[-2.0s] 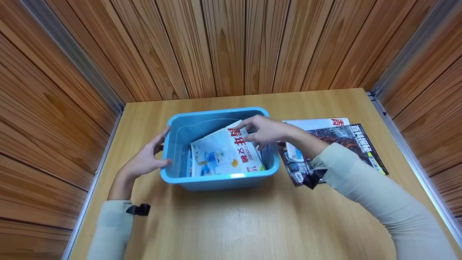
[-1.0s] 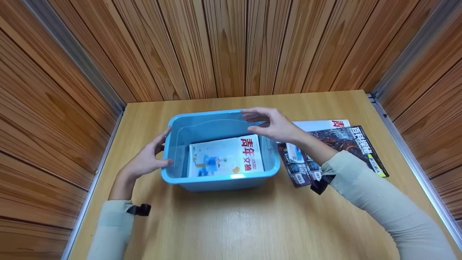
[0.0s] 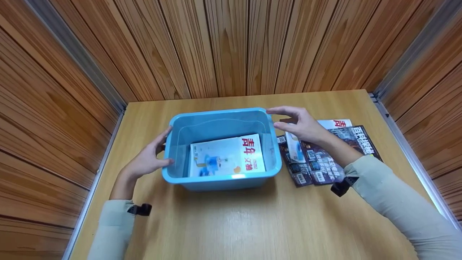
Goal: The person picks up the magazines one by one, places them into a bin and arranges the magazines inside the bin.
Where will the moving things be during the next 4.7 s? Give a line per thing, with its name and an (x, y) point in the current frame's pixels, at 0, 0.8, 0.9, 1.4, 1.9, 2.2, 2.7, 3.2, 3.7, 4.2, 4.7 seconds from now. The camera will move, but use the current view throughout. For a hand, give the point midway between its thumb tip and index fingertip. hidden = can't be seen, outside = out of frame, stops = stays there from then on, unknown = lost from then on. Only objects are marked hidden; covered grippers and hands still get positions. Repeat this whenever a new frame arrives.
right hand: (274, 118) (299, 124) (303, 124) (320, 130) (336, 136) (348, 138) (360, 130) (362, 138) (360, 143) (358, 147) (357, 148)

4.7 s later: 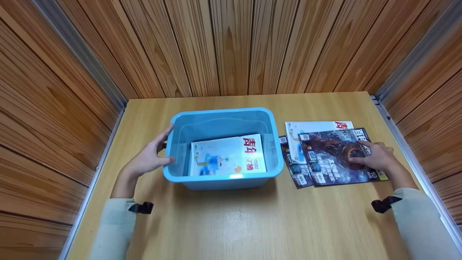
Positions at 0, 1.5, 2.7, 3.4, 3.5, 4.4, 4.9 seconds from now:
dark glossy magazine: (343, 155) (343, 153) (342, 144) (340, 143) (339, 143) (344, 123) (343, 112)
right hand: (358, 151) (369, 145) (370, 137) (369, 137) (369, 136) (379, 118) (380, 110)

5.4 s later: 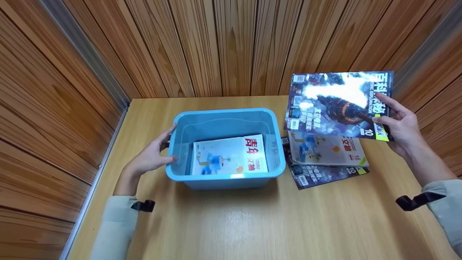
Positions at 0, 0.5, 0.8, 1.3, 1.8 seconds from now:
dark glossy magazine: (338, 103) (322, 105) (322, 104) (322, 104) hidden
right hand: (377, 105) (363, 103) stops

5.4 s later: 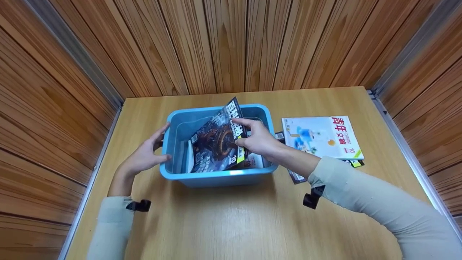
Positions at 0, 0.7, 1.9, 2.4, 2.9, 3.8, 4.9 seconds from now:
dark glossy magazine: (219, 144) (220, 145) (226, 152) stops
right hand: (236, 130) (237, 138) (255, 123) (271, 117) (290, 120) (324, 124) (339, 123)

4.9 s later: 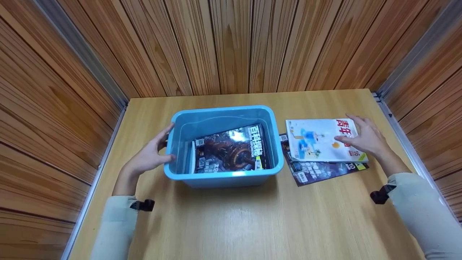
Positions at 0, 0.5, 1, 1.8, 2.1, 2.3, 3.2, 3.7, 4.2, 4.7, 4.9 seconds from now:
right hand: (343, 126) (348, 131) (344, 137) (343, 138) (343, 138) (345, 137) (355, 133) stops

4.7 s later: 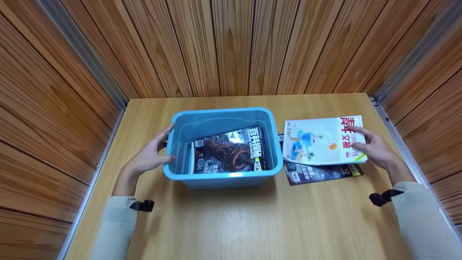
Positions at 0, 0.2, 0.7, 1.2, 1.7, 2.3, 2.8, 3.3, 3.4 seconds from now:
white magazine with red title: (324, 141) (324, 138) (325, 134) (330, 123) (336, 112) (333, 101) (327, 96) (317, 96) hidden
right hand: (352, 134) (353, 133) (354, 131) (364, 121) (372, 110) (372, 101) (364, 96) (353, 96) unknown

